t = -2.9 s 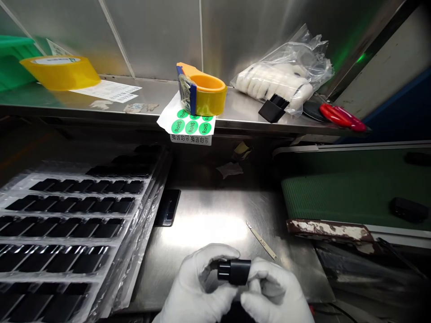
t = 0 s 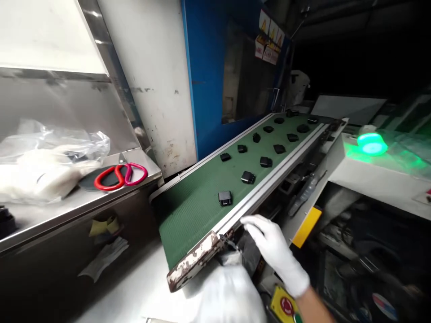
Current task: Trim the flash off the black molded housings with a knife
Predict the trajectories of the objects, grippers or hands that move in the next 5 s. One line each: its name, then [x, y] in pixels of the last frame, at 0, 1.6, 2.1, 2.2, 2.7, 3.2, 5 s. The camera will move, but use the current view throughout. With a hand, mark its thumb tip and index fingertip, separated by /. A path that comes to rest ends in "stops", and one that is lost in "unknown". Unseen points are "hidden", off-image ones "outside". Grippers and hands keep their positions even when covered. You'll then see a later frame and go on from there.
black molded housing: [225, 157] outside hidden hidden hidden hidden hidden
black molded housing: [225, 197] hidden outside outside outside hidden hidden

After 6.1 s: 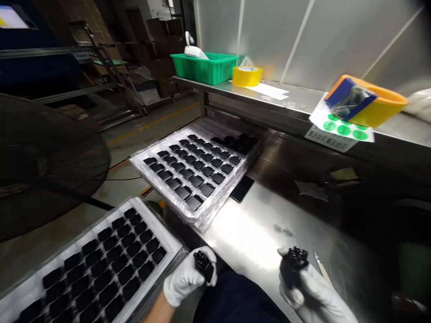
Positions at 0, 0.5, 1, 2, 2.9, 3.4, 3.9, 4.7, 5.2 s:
black molded housing: [294, 266] [303, 262] [310, 252] [348, 230] hidden hidden outside outside outside
right hand: [299, 270]/[288, 269] [304, 264]/[302, 264] [311, 258]/[307, 259] [350, 252]/[376, 231] unknown

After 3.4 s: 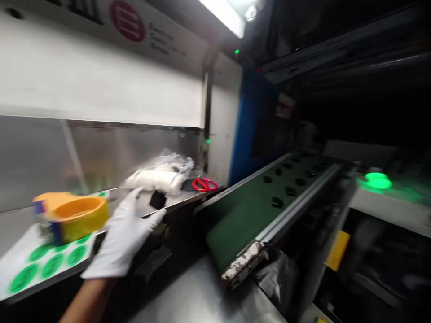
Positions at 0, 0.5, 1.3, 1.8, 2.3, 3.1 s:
black molded housing: hidden [217, 268] [154, 194] stops
black molded housing: [267, 179] [267, 179] [267, 179] [267, 179] [270, 176] outside
black molded housing: [277, 202] [277, 202] [277, 202] [277, 202] [268, 229] outside

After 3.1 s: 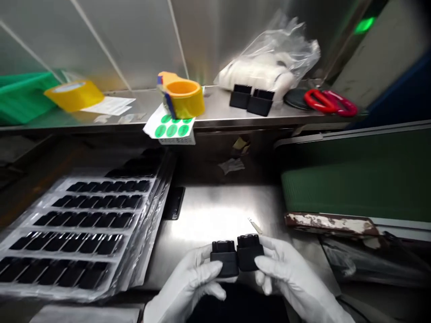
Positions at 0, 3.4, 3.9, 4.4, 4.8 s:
black molded housing: [250, 252] [235, 101] [217, 90] stops
black molded housing: outside outside outside outside [428, 156]
right hand: [254, 262]/[243, 248] [231, 105]/[238, 114] [312, 200]/[308, 208] outside outside

